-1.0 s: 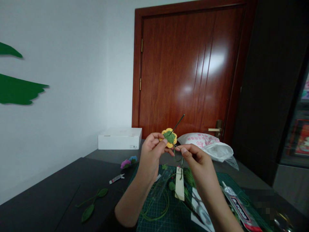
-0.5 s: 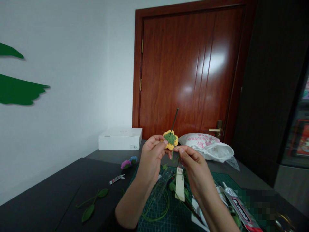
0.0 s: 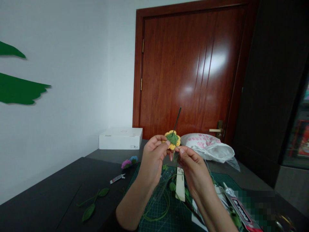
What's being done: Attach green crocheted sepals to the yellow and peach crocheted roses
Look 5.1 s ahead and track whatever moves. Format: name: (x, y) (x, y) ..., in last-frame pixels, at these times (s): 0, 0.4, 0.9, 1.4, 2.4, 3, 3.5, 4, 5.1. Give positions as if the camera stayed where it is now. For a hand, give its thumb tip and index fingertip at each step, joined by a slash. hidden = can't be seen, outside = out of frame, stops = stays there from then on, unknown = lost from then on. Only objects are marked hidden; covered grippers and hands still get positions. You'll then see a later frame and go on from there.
yellow crocheted rose with green sepal and stem: (172, 139) (176, 142) (179, 142) (174, 143) (161, 134) (175, 144) (164, 136) (169, 140) (172, 142)
sewing needle with green yarn: (175, 147) (175, 146) (178, 148) (193, 151) (184, 146) (184, 149) (175, 143) (177, 146) (179, 148)
left hand: (171, 142)/(167, 140) (176, 145)/(171, 144) (180, 151)/(176, 149) (175, 147)/(171, 145) (162, 137)/(156, 134) (176, 147)/(174, 141) (166, 139)/(168, 134) (169, 142)/(173, 136) (170, 144)/(177, 139)
right hand: (179, 149)/(176, 152) (179, 147)/(185, 147) (182, 149)/(178, 146) (199, 147)/(195, 155) (186, 147)/(185, 155) (177, 147)/(180, 151) (183, 149)/(179, 150) (184, 149)/(181, 146) (186, 150)/(181, 147)

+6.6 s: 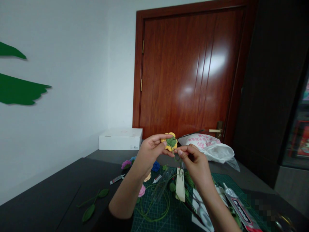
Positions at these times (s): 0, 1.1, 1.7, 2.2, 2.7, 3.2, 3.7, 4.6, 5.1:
yellow crocheted rose with green sepal and stem: (170, 142) (171, 145) (170, 143) (170, 143) (169, 142) (171, 143) (171, 143) (171, 147) (173, 148)
left hand: (169, 142)/(174, 137) (170, 143)/(175, 139) (169, 141)/(174, 138) (169, 142)/(173, 139) (168, 141)/(171, 138) (169, 141)/(173, 138) (169, 142)/(172, 139) (171, 148)/(173, 144) (171, 154)/(172, 152)
right hand: (179, 150)/(175, 152) (184, 151)/(179, 149) (180, 150)/(176, 153) (177, 151)/(175, 153) (179, 151)/(175, 153) (177, 151)/(175, 155) (179, 152)/(174, 152) (179, 152)/(177, 157) (182, 153)/(179, 159)

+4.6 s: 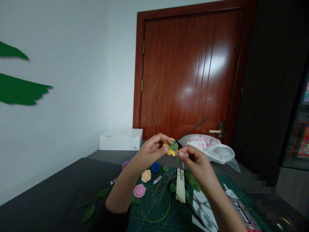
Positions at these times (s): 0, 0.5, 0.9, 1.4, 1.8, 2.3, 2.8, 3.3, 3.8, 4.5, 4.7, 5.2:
yellow crocheted rose with green sepal and stem: (172, 148) (174, 149) (173, 148) (173, 143) (172, 142) (172, 140) (179, 145) (176, 152) (175, 148) (174, 149) (174, 148) (172, 145)
sewing needle with green yarn: (177, 152) (177, 154) (177, 154) (179, 150) (179, 150) (177, 148) hidden hidden hidden (180, 150) (185, 149) (199, 147)
left hand: (171, 148)/(174, 144) (172, 155)/(172, 152) (171, 152)/(170, 150) (172, 147)/(168, 144) (171, 145)/(167, 143) (172, 146)/(166, 145) (168, 142)/(167, 133) (169, 144)/(171, 135) (174, 148)/(171, 144) (177, 153)/(174, 144) (175, 153)/(175, 144) (172, 147)/(170, 140)
right hand: (179, 152)/(178, 157) (183, 153)/(179, 159) (182, 154)/(178, 158) (181, 152)/(177, 154) (181, 151)/(178, 154) (180, 150)/(178, 154) (180, 152)/(182, 157) (182, 149)/(182, 155) (184, 149)/(182, 152) (183, 149)/(182, 147) (180, 152)/(176, 150) (198, 144)/(196, 150)

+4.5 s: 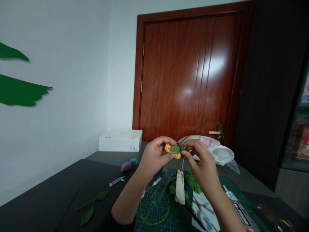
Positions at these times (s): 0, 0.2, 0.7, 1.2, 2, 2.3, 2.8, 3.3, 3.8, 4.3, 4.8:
yellow crocheted rose with green sepal and stem: (174, 150) (174, 150) (173, 146) (164, 140) (154, 137) (161, 137) (175, 149) (169, 147) (168, 146) (168, 149) (171, 156)
sewing needle with green yarn: (181, 152) (185, 151) (199, 148) (189, 152) (183, 167) (187, 151) (188, 145) (185, 149) (178, 151) (179, 151) (180, 155)
left hand: (177, 155)/(174, 145) (175, 155)/(176, 145) (173, 149)/(170, 142) (168, 143)/(162, 138) (157, 138)/(152, 135) (165, 142)/(158, 133) (180, 155)/(178, 148) (174, 151)/(171, 145) (170, 149)/(171, 143) (172, 152)/(173, 145) (172, 156)/(177, 150)
right hand: (183, 151)/(182, 149) (180, 154)/(176, 152) (198, 145)/(196, 152) (192, 147)/(185, 158) (187, 171)/(187, 190) (184, 153)/(178, 162) (180, 149)/(182, 155) (186, 151)/(181, 150) (185, 154)/(183, 156) (186, 153)/(183, 154) (184, 152)/(183, 157)

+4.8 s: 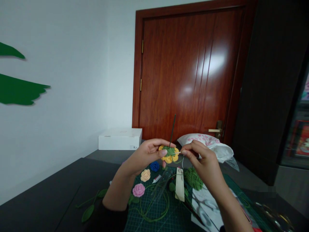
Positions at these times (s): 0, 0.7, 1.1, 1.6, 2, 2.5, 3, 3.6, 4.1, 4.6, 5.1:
yellow crocheted rose with green sepal and stem: (169, 153) (169, 153) (169, 155) (168, 154) (168, 154) (169, 154) (169, 152) (168, 148) (170, 149) (170, 146) (176, 146)
left hand: (171, 153)/(175, 147) (172, 152)/(176, 148) (171, 152)/(175, 149) (171, 152)/(174, 149) (171, 152)/(174, 149) (172, 152)/(175, 148) (169, 151)/(174, 146) (169, 150)/(173, 142) (173, 152)/(174, 142) (174, 149)/(174, 140) (180, 152)/(178, 142)
right hand: (183, 149)/(182, 155) (187, 150)/(187, 155) (185, 150)/(184, 156) (188, 151)/(185, 155) (187, 151)/(185, 155) (185, 152)/(183, 156) (181, 151)/(180, 156) (180, 149)/(179, 156) (178, 150)/(179, 157) (181, 151)/(178, 149) (184, 153)/(178, 156)

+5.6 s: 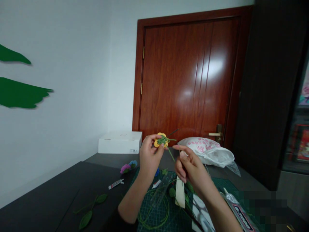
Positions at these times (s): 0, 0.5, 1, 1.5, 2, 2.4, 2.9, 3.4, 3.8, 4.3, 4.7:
yellow crocheted rose with green sepal and stem: (162, 140) (154, 136) (173, 149) (172, 151) (172, 154) (169, 150) (167, 146) (168, 146) (168, 146) (171, 147) (172, 148)
sewing needle with green yarn: (181, 152) (165, 166) (172, 159) (178, 152) (183, 147) (184, 146) (172, 155) (171, 155) (172, 155) stops
left hand: (165, 144)/(161, 139) (156, 139)/(151, 135) (174, 156)/(172, 144) (172, 151)/(171, 141) (171, 155)/(172, 152) (169, 151)/(169, 150) (166, 145)/(166, 146) (167, 146)/(167, 146) (167, 146)/(167, 146) (168, 148)/(168, 144) (170, 150)/(169, 146)
right hand: (180, 150)/(176, 159) (168, 166)/(170, 183) (177, 151)/(177, 155) (176, 152)/(177, 153) (176, 153)/(178, 157) (179, 150)/(179, 156) (172, 157)/(172, 165) (170, 158)/(172, 165) (171, 158)/(171, 165) (172, 156)/(174, 164) (173, 156)/(174, 164)

